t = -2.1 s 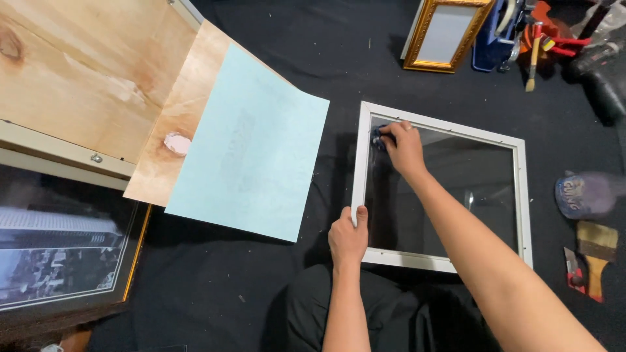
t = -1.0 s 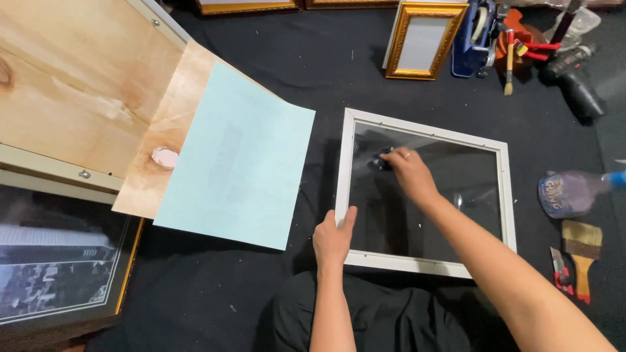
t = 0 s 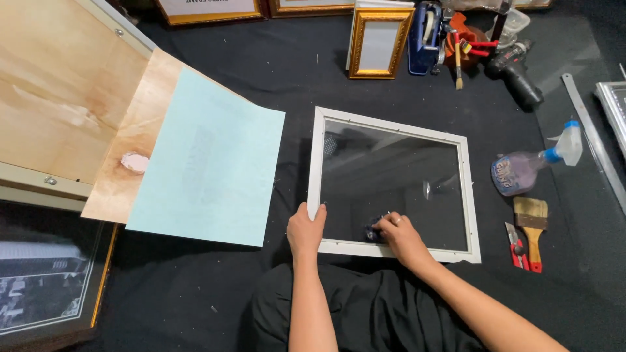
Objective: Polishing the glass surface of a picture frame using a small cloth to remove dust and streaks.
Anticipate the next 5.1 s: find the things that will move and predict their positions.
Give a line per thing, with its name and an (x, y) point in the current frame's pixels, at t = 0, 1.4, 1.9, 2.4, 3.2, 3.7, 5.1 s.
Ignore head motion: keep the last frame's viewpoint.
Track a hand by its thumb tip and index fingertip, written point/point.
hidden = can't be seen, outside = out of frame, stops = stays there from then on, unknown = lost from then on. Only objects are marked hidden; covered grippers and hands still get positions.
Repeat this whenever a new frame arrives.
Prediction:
small dark blue cloth: (374, 230) (401, 225) (409, 138) (414, 211) (424, 151) (429, 177) (444, 154)
left hand: (324, 206)/(314, 211) (322, 205)/(311, 208) (326, 206)/(314, 210) (322, 206)/(311, 215) (327, 207)/(302, 208) (322, 206)/(302, 210) (318, 203)/(306, 221)
right hand: (382, 233)/(379, 230) (403, 219)/(408, 224) (417, 140)/(415, 136) (420, 215)/(417, 211) (431, 155)/(429, 148) (436, 178)/(433, 172) (447, 155)/(451, 153)

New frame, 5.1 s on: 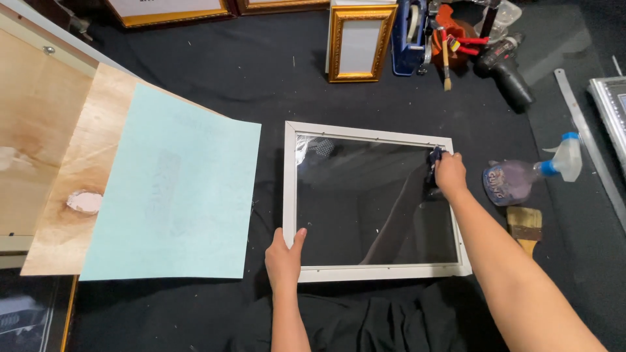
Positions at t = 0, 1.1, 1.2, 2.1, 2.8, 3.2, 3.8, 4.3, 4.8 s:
small dark blue cloth: (434, 158) (377, 222) (340, 223) (443, 217) (370, 216) (312, 211) (419, 177) (313, 164) (441, 155)
left hand: (301, 229)/(289, 249) (312, 229)/(291, 231) (299, 226)/(287, 230) (296, 230)/(286, 233) (298, 226)/(288, 232) (295, 226)/(289, 230) (308, 229)/(290, 230) (301, 229)/(300, 243) (301, 227)/(301, 248)
right hand: (437, 159)/(441, 157) (388, 230)/(388, 225) (350, 235)/(349, 229) (447, 227)/(451, 218) (375, 226)/(376, 216) (323, 224)/(312, 212) (427, 182)/(426, 172) (322, 176)/(310, 165) (448, 164)/(444, 149)

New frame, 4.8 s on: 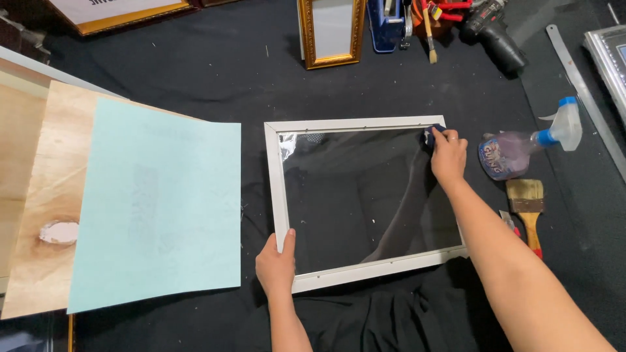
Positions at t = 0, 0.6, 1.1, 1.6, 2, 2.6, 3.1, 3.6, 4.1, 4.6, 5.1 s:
small dark blue cloth: (432, 134) (421, 131) (345, 133) (282, 137) (393, 131) (310, 184) (447, 192) (299, 227) (341, 214) (301, 256) (300, 264)
white picture frame with glass: (365, 199) (362, 197) (366, 200) (366, 196) (366, 197) (372, 198) (371, 203) stops
left hand: (289, 232)/(292, 252) (289, 230)/(294, 248) (291, 232)/(294, 246) (293, 230)/(292, 241) (294, 228)/(288, 233) (293, 229)/(284, 232) (292, 231)/(291, 238) (271, 236)/(283, 235) (269, 242)/(284, 238) (270, 237)/(279, 235) (270, 236)/(281, 234)
right hand: (440, 143)/(434, 128) (429, 135)/(428, 125) (351, 144)/(350, 134) (294, 150)/(283, 142) (402, 144)/(391, 132) (320, 208)/(307, 192) (455, 204)/(449, 191) (310, 243)/(300, 237) (350, 222)/(343, 213) (312, 266)/(309, 267) (311, 269)/(312, 276)

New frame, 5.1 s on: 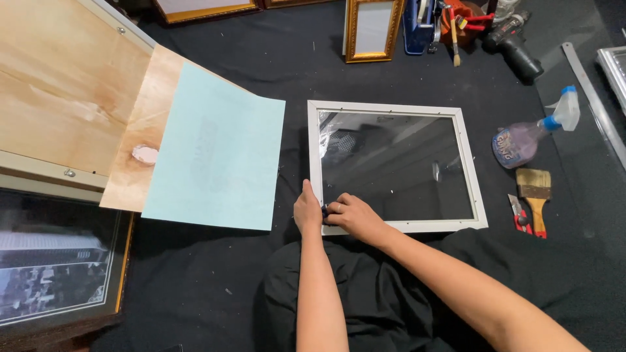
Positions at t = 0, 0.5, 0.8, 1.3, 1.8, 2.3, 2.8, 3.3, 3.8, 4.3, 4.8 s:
small dark blue cloth: (326, 211) (325, 207) (347, 206) (363, 204) (332, 209) (437, 206) (403, 205) (425, 176) (409, 180) (328, 152) (329, 200)
left hand: (305, 180)/(311, 189) (305, 180)/(310, 189) (305, 178)/(312, 188) (303, 179)/(315, 191) (302, 180)/(306, 188) (304, 184)/(311, 192) (324, 185)/(306, 193) (324, 186)/(314, 199) (322, 179)/(314, 190) (317, 178)/(311, 188) (314, 177)/(313, 188)
right hand: (334, 217)/(335, 222) (328, 214)/(331, 221) (354, 210)/(357, 214) (367, 208)/(370, 211) (338, 212)/(341, 217) (442, 212)/(438, 215) (404, 208)/(404, 198) (433, 183)/(422, 172) (414, 191)/(411, 176) (335, 160)/(327, 155) (338, 212)/(329, 210)

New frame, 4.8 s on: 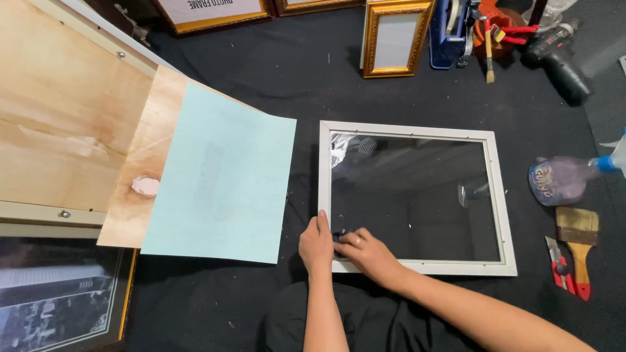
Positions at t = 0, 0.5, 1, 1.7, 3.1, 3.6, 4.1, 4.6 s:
small dark blue cloth: (338, 238) (339, 144) (404, 142) (351, 181) (476, 228) (375, 230) (403, 226) (368, 214)
left hand: (322, 212)/(322, 220) (336, 216)/(328, 227) (334, 216)/(318, 222) (332, 215)/(317, 218) (335, 215)/(324, 225) (316, 209)/(326, 218) stops
right hand: (348, 252)/(338, 248) (344, 149)/(341, 145) (408, 149)/(398, 140) (357, 196)/(351, 179) (487, 233)/(480, 220) (379, 241)/(377, 234) (407, 233)/(404, 228) (368, 229)/(364, 221)

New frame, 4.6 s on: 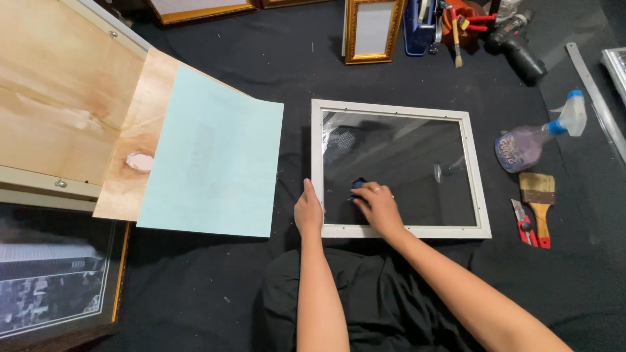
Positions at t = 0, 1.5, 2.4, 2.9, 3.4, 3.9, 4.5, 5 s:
small dark blue cloth: (357, 188) (334, 129) (457, 129) (349, 131) (449, 169) (339, 196) (458, 210) (355, 204)
left hand: (306, 181)/(315, 191) (310, 183)/(319, 194) (308, 187)/(309, 193) (311, 187)/(318, 208) (309, 183)/(321, 205) (310, 184)/(321, 205) (315, 188)/(319, 194) (313, 187)/(318, 193)
right hand: (357, 202)/(353, 194) (328, 140)/(327, 139) (459, 133)/(458, 127) (350, 145)/(344, 134) (452, 177)/(447, 169) (341, 213)/(337, 202) (467, 213)/(460, 210) (356, 215)/(357, 213)

